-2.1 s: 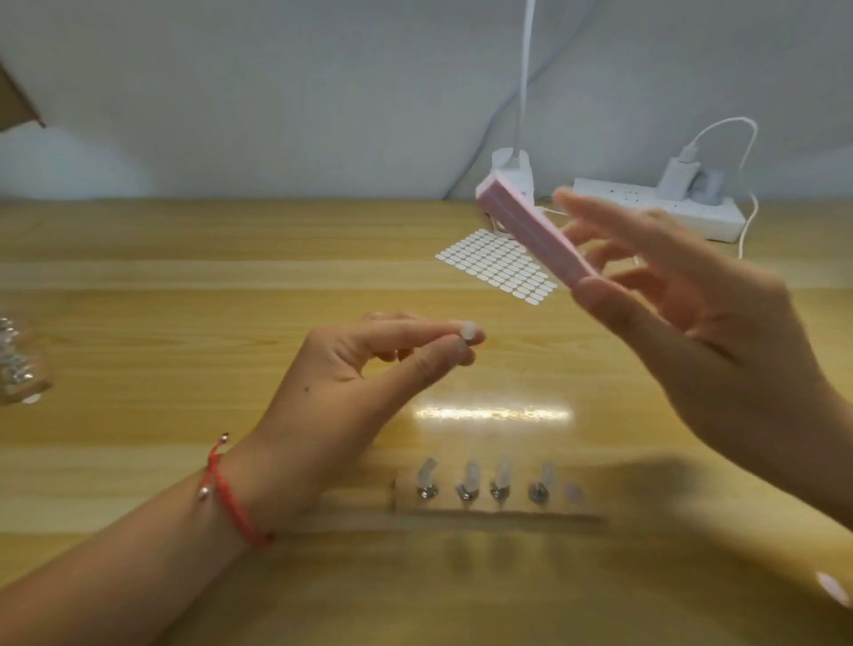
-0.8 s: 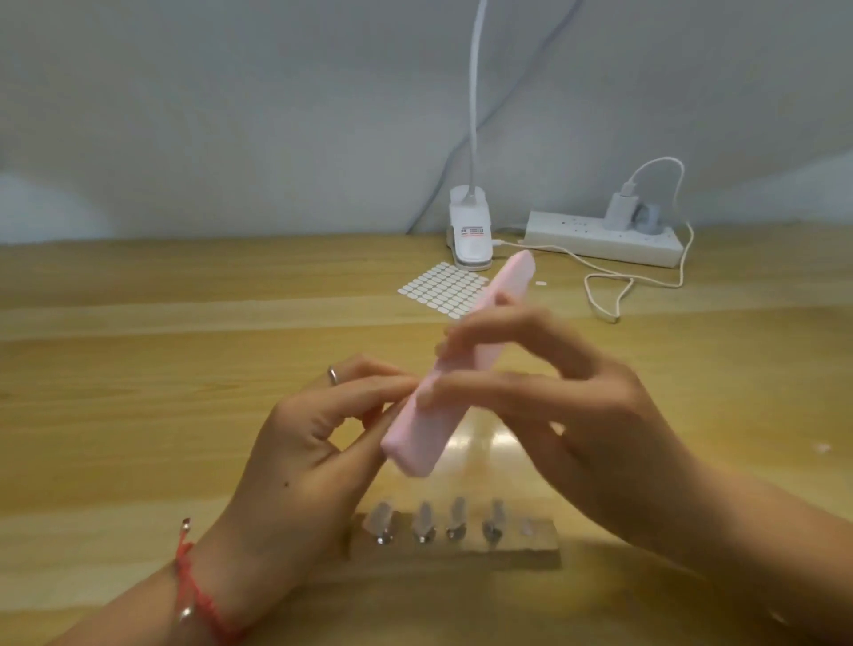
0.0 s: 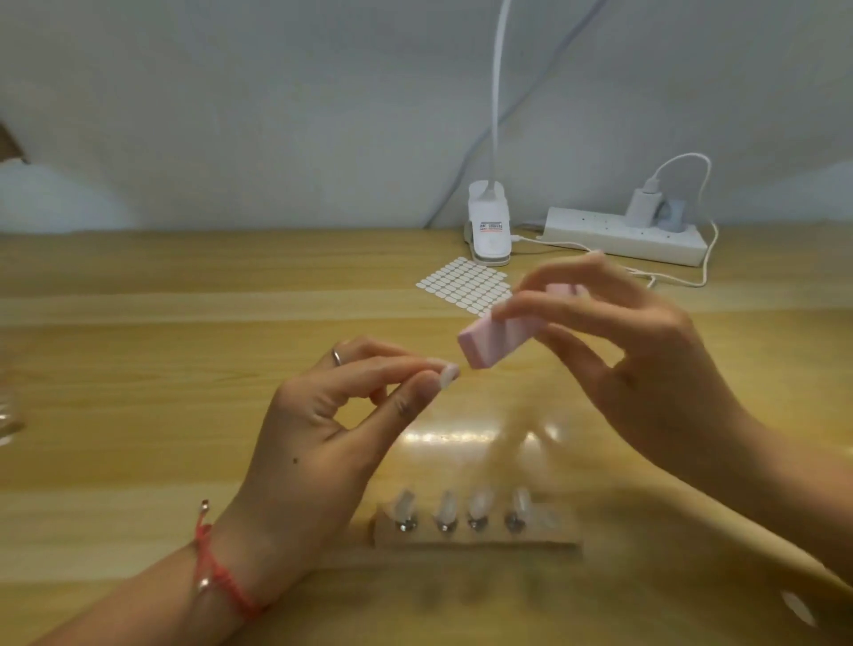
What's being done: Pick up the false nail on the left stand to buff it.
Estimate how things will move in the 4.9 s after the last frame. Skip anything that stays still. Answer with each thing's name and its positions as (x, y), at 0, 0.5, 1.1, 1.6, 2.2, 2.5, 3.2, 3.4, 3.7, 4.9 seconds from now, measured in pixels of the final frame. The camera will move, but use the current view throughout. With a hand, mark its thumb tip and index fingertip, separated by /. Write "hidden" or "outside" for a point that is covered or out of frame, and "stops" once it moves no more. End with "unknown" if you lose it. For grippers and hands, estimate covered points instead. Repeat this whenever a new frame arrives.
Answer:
pink nail buffer: (520, 325) (597, 392) (597, 392) (597, 392) (597, 392) (597, 392) (597, 392) (597, 392) (597, 392) (565, 378)
false nail on metal holder: (448, 374) (454, 390) (468, 408) (471, 413) (456, 384) hidden hidden hidden hidden (452, 372)
left hand: (461, 389)/(463, 370) (458, 407)/(460, 381) (468, 426)/(471, 410) (471, 436)/(472, 415) (479, 411)/(466, 387) unknown
right hand: (536, 323)/(501, 290) (488, 425)/(466, 365) (486, 411)/(470, 382) (483, 426)/(469, 395) (499, 399)/(457, 371) (481, 364)/(465, 438) (497, 355)/(397, 412) (501, 355)/(397, 397) (489, 369)/(399, 421) (532, 398)/(516, 358)

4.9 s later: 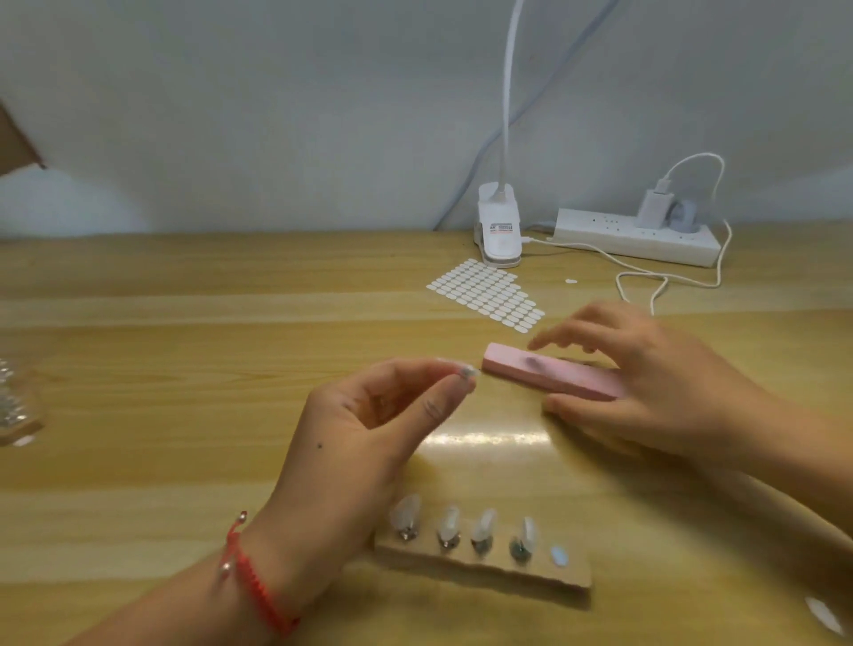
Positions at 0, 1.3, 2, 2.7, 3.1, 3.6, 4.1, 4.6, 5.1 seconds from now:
pink nail buffer: (580, 380) (497, 350) (506, 336) (485, 381) (466, 403) (483, 383) (519, 331) (496, 383) (521, 336)
left hand: (475, 391)/(477, 372) (466, 420)/(489, 386) (469, 388)/(471, 359) (464, 393)/(471, 373) (452, 388)/(462, 356) (464, 404)/(471, 358) (452, 404)/(471, 376) (467, 395)/(470, 372) (464, 415)/(486, 380)
right hand: (546, 400)/(529, 359) (518, 366)/(469, 351) (517, 367)/(478, 338) (501, 396)/(459, 376) (490, 417)/(432, 419) (497, 397)/(445, 389) (508, 363)/(494, 322) (498, 414)/(466, 404) (518, 370)/(505, 325)

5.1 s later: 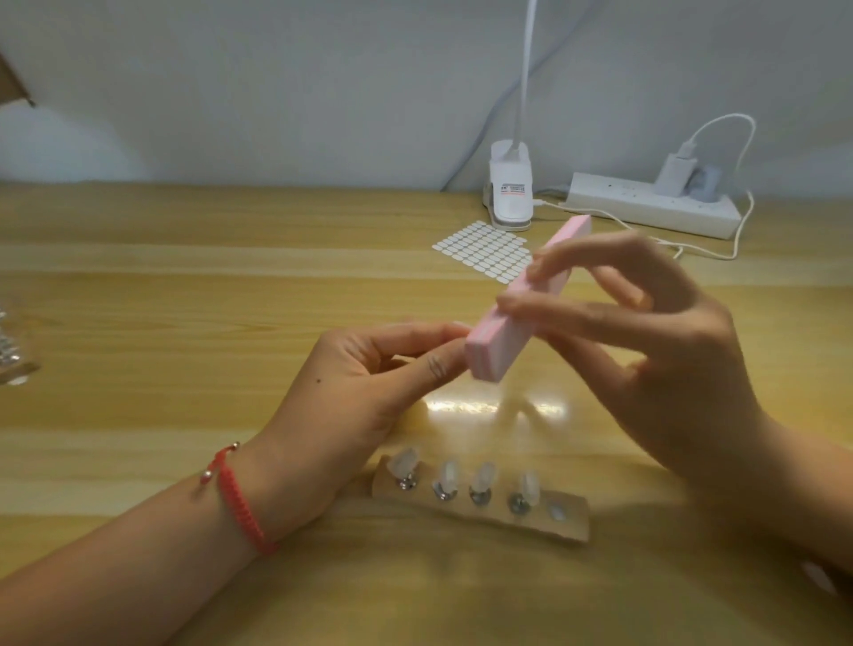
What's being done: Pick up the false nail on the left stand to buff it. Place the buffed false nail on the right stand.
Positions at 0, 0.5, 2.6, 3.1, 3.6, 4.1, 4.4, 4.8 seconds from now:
pink nail buffer: (529, 296) (560, 320) (544, 334) stops
right hand: (526, 325)/(517, 275) (570, 321)/(535, 273) unknown

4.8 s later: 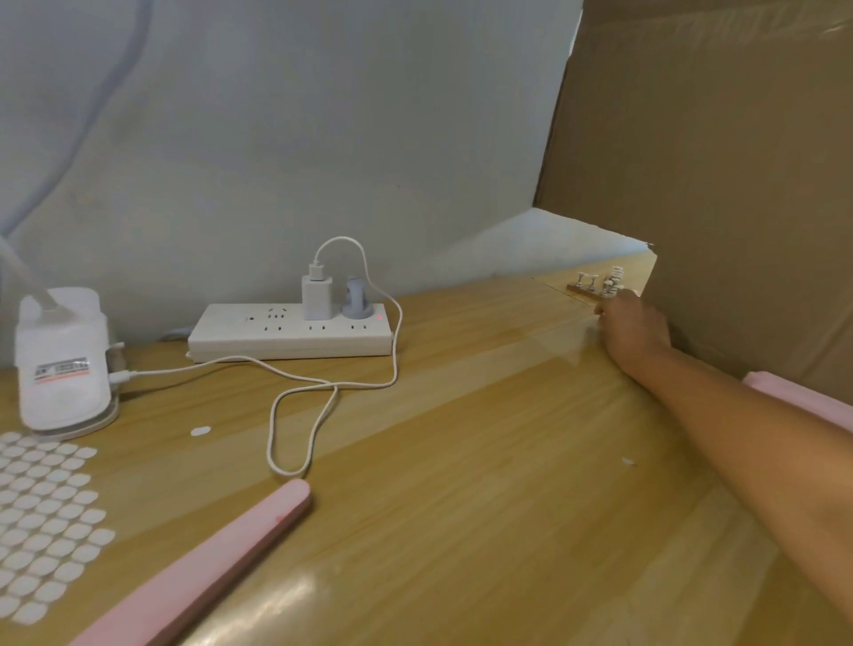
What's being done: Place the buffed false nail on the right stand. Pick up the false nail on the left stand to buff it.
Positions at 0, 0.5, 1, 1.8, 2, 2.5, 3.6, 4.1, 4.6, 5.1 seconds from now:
false nail on metal holder: hidden hidden hidden hidden hidden outside (74, 643) hidden hidden hidden

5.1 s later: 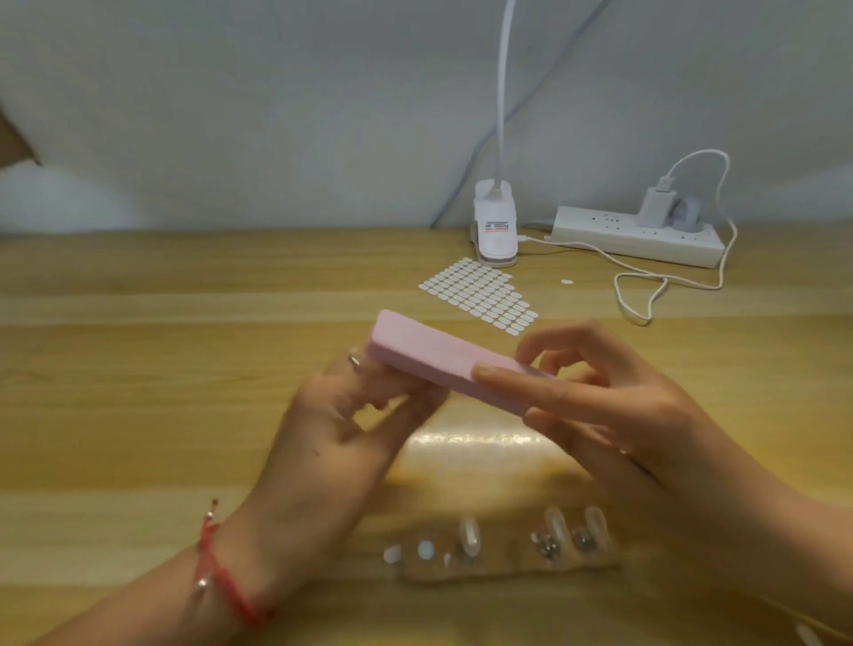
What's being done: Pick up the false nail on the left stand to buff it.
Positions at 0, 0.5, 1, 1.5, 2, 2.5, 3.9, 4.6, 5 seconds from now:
pink nail buffer: (480, 369) (472, 387) (472, 389) (472, 393) (540, 383) (518, 397) (480, 504) (543, 356) (485, 470)
false nail on metal holder: hidden hidden hidden hidden (465, 382) (479, 401) (472, 411) (473, 393) (470, 405)
left hand: (469, 395)/(467, 382) (448, 401)/(462, 387) (464, 410)/(482, 416) (464, 412)/(483, 413) (450, 410)/(474, 393) (460, 428)/(501, 441) (480, 439)/(484, 460) (478, 423)/(475, 460) (482, 438)/(487, 456)
right hand: (536, 408)/(479, 360) (526, 422)/(470, 376) (526, 423)/(468, 378) (527, 424)/(467, 374) (578, 374)/(516, 360) (553, 375)/(496, 370) (514, 470)/(462, 476) (580, 350)/(530, 321) (519, 443)/(472, 429)

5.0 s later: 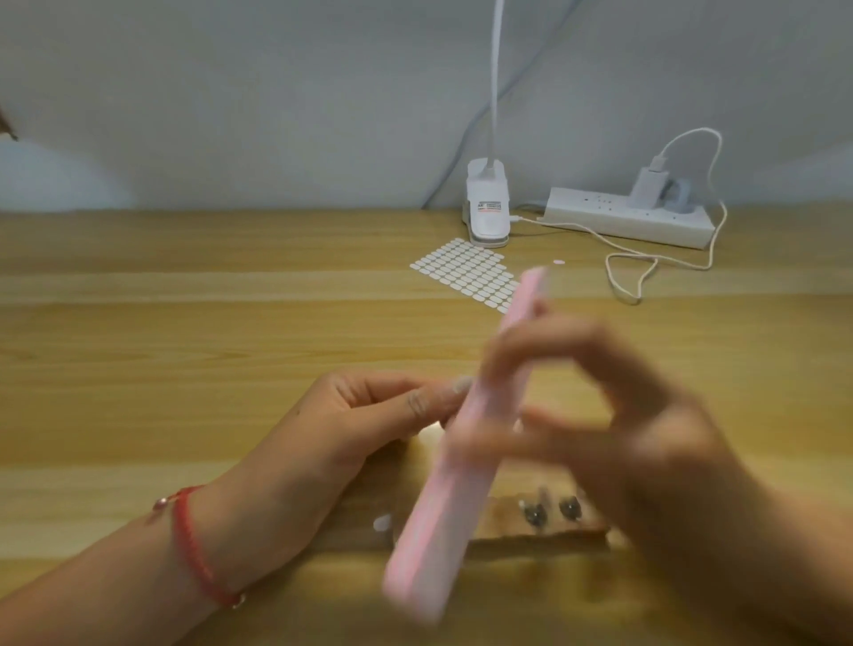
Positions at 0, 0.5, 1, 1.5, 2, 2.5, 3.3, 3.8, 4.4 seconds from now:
pink nail buffer: (473, 440) (522, 339) (503, 398) (508, 376) (540, 313) (513, 377) (527, 368) (547, 312) (549, 307)
false nail on metal holder: (461, 386) (464, 379) (467, 396) (467, 393) (476, 393) (463, 390) (467, 408) (462, 401) (456, 394)
left hand: (469, 401)/(476, 425) (471, 399)/(486, 401) (465, 402)/(494, 412) (463, 403)/(491, 411) (474, 411)/(500, 393) (490, 445)/(476, 397) (469, 435)/(487, 427) (455, 419)/(481, 432) (452, 411)/(476, 427)
right hand: (508, 413)/(460, 398) (545, 344)/(511, 300) (532, 371)/(480, 375) (539, 355)/(487, 353) (586, 301)/(536, 264) (552, 353)/(488, 358) (518, 382)/(479, 373) (565, 321)/(512, 315) (565, 322)/(501, 323)

